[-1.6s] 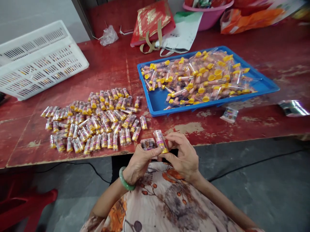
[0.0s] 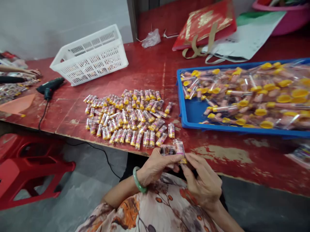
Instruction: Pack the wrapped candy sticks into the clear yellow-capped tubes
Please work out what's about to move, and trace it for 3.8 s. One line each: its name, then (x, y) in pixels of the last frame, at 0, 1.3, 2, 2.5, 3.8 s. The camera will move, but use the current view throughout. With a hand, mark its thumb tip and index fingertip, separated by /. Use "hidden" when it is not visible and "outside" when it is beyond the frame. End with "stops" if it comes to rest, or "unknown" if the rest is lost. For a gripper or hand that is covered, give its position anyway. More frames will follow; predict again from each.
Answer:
stack of printed plastic sleeves: (168, 150) (100, 104) (161, 135) (161, 138) (161, 141)
clear yellow-capped candy tube: hidden hidden (194, 159) (186, 166) (183, 158)
left hand: (183, 155)/(181, 157) (110, 103)/(107, 109) (170, 136)/(166, 129) (172, 141)/(168, 137) (173, 141)/(171, 138)
right hand: (186, 165)/(185, 155) (223, 105)/(222, 105) (194, 153)/(187, 145) (172, 147)/(174, 151) (180, 164)/(184, 159)

